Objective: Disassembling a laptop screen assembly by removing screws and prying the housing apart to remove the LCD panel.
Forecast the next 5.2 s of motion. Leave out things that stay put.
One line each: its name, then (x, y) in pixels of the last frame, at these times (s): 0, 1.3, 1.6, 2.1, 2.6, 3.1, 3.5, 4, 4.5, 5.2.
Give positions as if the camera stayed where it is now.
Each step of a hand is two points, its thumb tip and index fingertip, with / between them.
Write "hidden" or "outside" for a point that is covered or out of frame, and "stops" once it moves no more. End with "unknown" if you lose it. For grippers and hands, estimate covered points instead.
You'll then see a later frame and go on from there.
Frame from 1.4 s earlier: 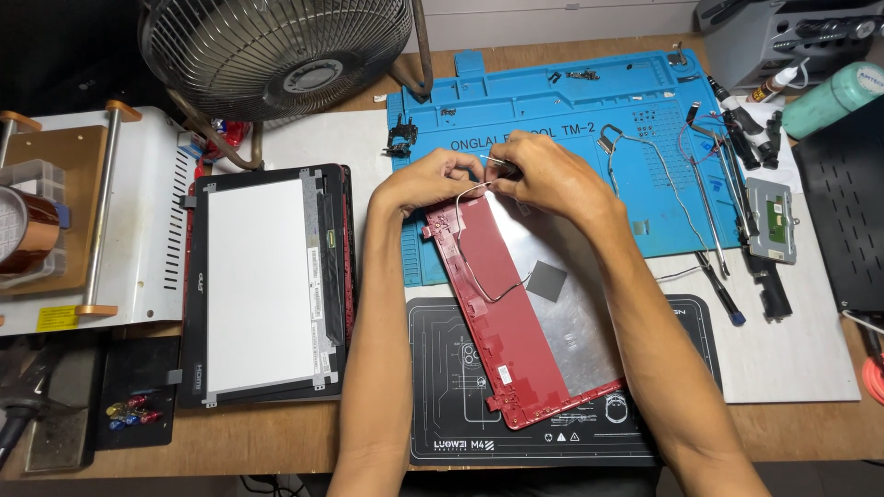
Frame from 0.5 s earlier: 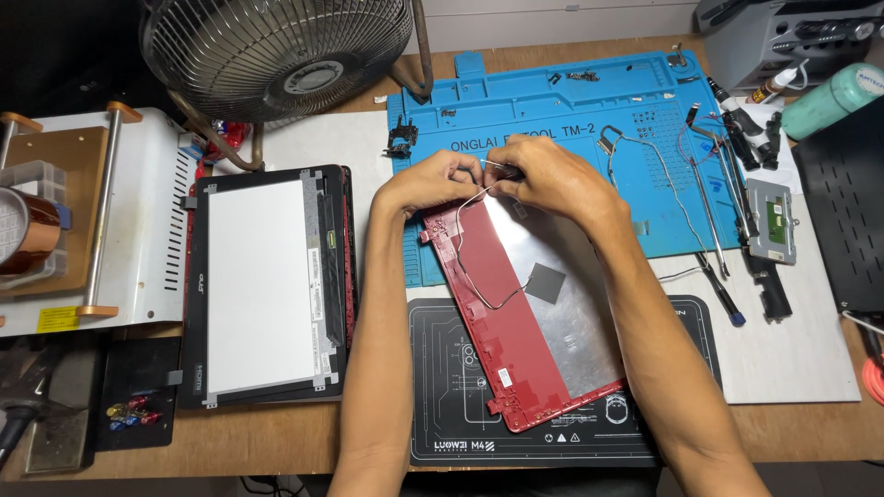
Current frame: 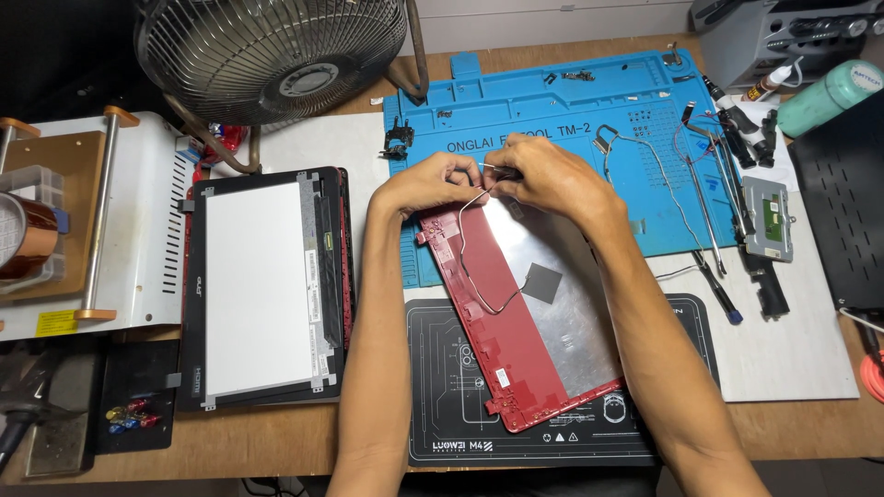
right hand: (499, 192)/(492, 187) (491, 194)/(485, 172) (492, 196)/(484, 172) (489, 196)/(481, 172) (497, 191)/(484, 171) (497, 191)/(485, 171) (501, 190)/(488, 172) (497, 191)/(480, 172) (501, 192)/(482, 163) (493, 196)/(484, 183)

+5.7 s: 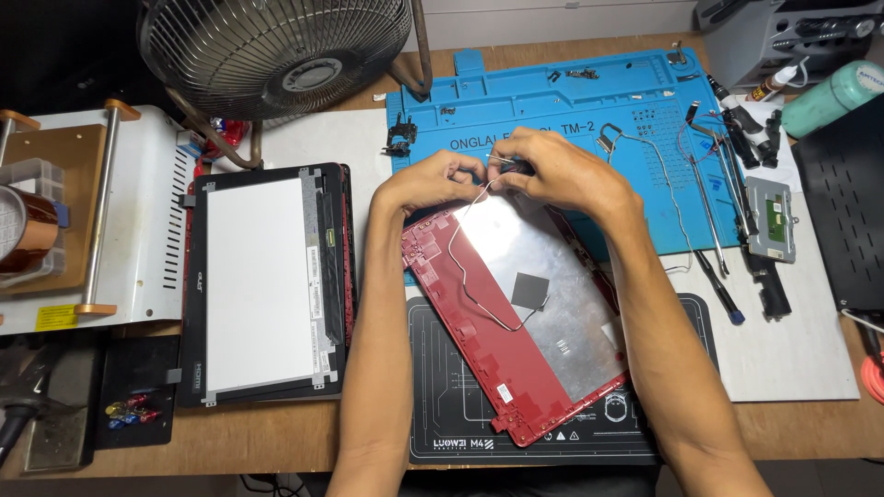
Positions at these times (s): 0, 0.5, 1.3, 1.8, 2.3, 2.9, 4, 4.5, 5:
red laptop lid cover with antenna wires: (521, 301) (519, 302) (520, 301) (519, 302) (520, 301) (519, 302) (535, 278) stops
small precision screwdriver: (515, 166) (515, 168) (520, 161) (519, 160) (523, 157) (531, 154) (544, 133) (539, 133) (551, 136)
left hand: (483, 196)/(487, 189) (489, 197)/(490, 191) (493, 195)/(489, 189) (501, 186)/(496, 184) (501, 183)/(496, 184) (500, 185)/(500, 184) (503, 160)/(513, 154) stops
right hand: (498, 185)/(487, 164) (505, 191)/(487, 162) (510, 179)/(495, 162) (504, 177)/(503, 167) (506, 172)/(512, 167) (509, 167)/(521, 164) (523, 144)/(531, 142) (518, 144)/(526, 141) (529, 155)/(537, 151)

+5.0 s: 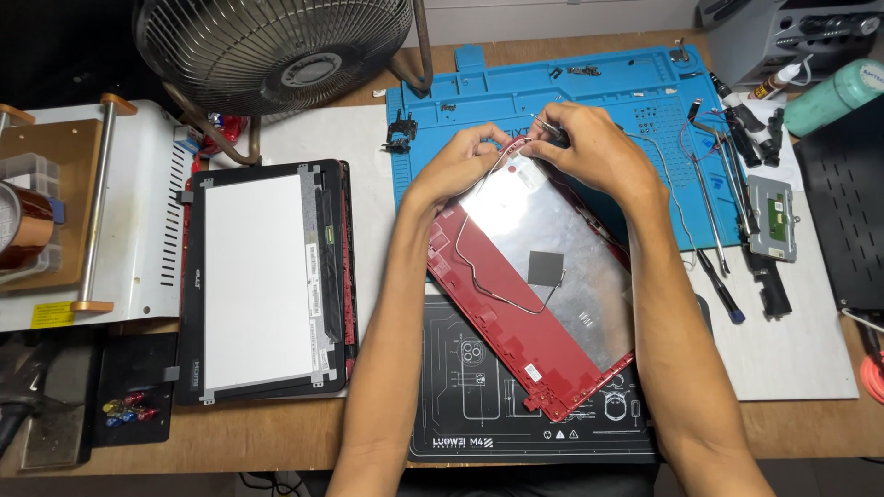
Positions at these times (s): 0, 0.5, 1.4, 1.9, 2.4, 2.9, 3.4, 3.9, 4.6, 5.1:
red laptop lid cover with antenna wires: (536, 277) (538, 270) (539, 267) (540, 263) (548, 225) (557, 152) (553, 135) (564, 144) (560, 188) (552, 146)
small precision screwdriver: (554, 133) (548, 132) (547, 132) (547, 133) (594, 107) (700, 81) (710, 97) (719, 92) (672, 85) (661, 77)
left hand: (500, 160)/(515, 153) (498, 159)/(513, 148) (501, 148)/(508, 145) (501, 145)/(506, 142) (475, 128)/(480, 121) (438, 107)/(441, 89) (428, 107)/(428, 90) (426, 119)/(444, 102) (508, 125)/(532, 123) (485, 97)/(499, 85)
right hand: (532, 152)/(540, 148) (526, 149)/(529, 147) (517, 146)/(518, 146) (521, 151)/(520, 145) (556, 112)/(564, 117) (658, 81)/(670, 79) (681, 104)/(690, 98) (684, 101)/(690, 84) (642, 87)/(640, 81) (620, 72)/(614, 64)

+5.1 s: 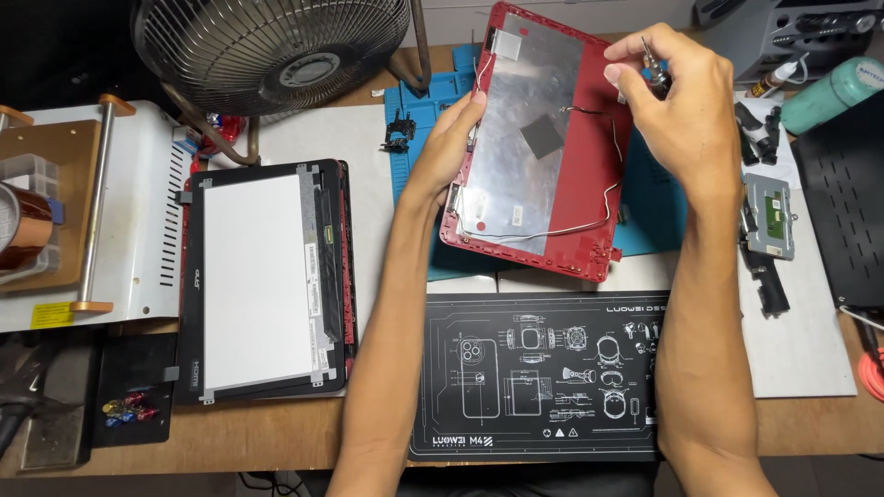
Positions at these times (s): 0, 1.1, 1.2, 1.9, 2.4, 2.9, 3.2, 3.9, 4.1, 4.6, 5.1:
red laptop lid cover with antenna wires: (548, 142) (529, 120) (530, 121) (531, 119) (537, 123) (538, 124) (540, 123) (540, 126) (543, 129) (542, 131) (526, 126)
small precision screwdriver: (656, 73) (512, 166) (509, 169) (508, 162) (510, 156) (514, 152) (510, 155) (522, 139) (525, 137) (522, 149) (550, 184)
left hand: (481, 94)/(496, 82) (464, 89)/(462, 76) (465, 89)/(461, 79) (462, 86)/(468, 73) (470, 90)/(465, 85) (472, 92)/(467, 86) (474, 93)/(467, 85) (473, 92)/(470, 82) (474, 91)/(475, 81) (474, 91)/(477, 81) (450, 93)/(452, 86)
right hand: (615, 68)/(610, 61) (475, 188)/(513, 204) (475, 191)/(518, 200) (488, 180)/(505, 188) (503, 175)/(506, 181) (496, 167)/(518, 176) (499, 170)/(494, 173) (491, 149)/(515, 157) (495, 146)/(510, 154) (499, 163)/(508, 171) (527, 233)/(528, 208)

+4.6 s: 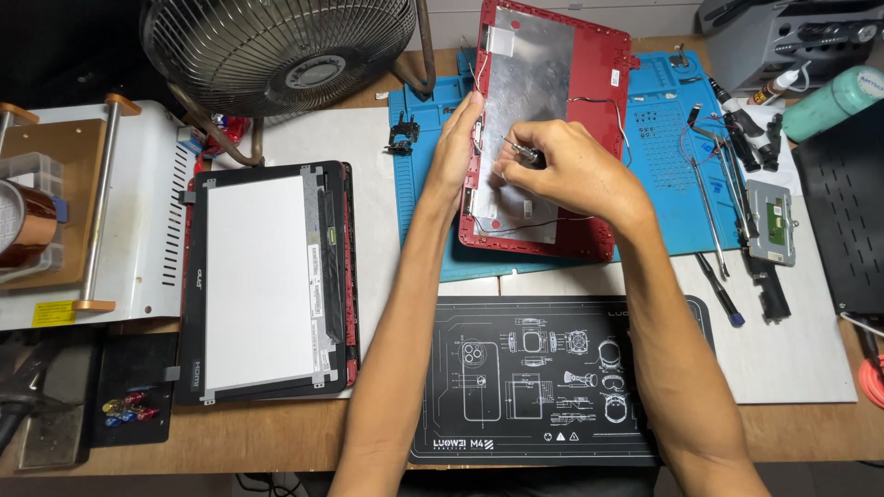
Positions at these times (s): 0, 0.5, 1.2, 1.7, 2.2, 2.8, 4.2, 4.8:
red laptop lid cover with antenna wires: (546, 135) (530, 130) (530, 136) (532, 149) (532, 186) (514, 221) (498, 233) (512, 197)
small precision screwdriver: (526, 153) (553, 189) (583, 165) (641, 117) (618, 157) (657, 113) (650, 92) (714, 75)
silver display cable: hidden hidden hidden hidden hidden hidden (614, 144) (615, 120)
left hand: (478, 95)/(481, 85) (455, 97)/(456, 90) (457, 98)/(457, 92) (464, 102)/(480, 99) (485, 121)/(502, 126) (482, 143)/(484, 165) (473, 150)/(476, 172) (467, 129)/(465, 151)
right hand: (503, 167)/(511, 175) (530, 237)/(531, 212) (566, 199)/(569, 192) (609, 140)/(618, 141) (577, 208)/(574, 166) (625, 130)/(631, 130) (619, 90)/(636, 92) (624, 50)/(633, 50)

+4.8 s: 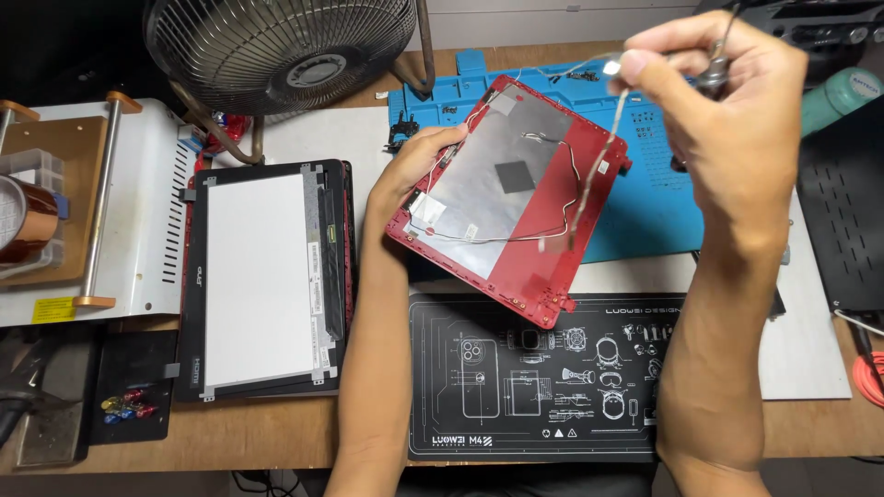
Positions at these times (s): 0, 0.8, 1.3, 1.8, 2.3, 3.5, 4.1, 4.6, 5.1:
red laptop lid cover with antenna wires: (512, 196) (519, 170) (520, 174) (522, 169) (464, 267) (230, 405) (239, 406) (245, 399) (234, 404)
small precision screwdriver: (714, 73) (638, 131) (662, 118) (665, 138) (632, 121) (394, 264) (395, 263) (362, 273) (368, 271)
silver display cable: (616, 117) (497, 197) (496, 205) (497, 206) (446, 312) (226, 487) (234, 487) (236, 484) (227, 494)
left hand: (468, 128)/(466, 150) (458, 115)/(473, 126) (464, 115)/(467, 131) (448, 130)/(446, 134) (380, 233)/(400, 237) (105, 442)/(131, 429) (114, 441)/(140, 429) (121, 430)/(147, 414) (99, 443)/(134, 422)
right hand: (625, 49)/(634, 48) (588, 144)/(580, 141) (618, 127)/(621, 127) (618, 150)/(636, 178) (581, 126)/(588, 136) (355, 277)/(346, 265) (360, 274)/(354, 264) (319, 294)/(333, 250) (323, 288)/(325, 258)

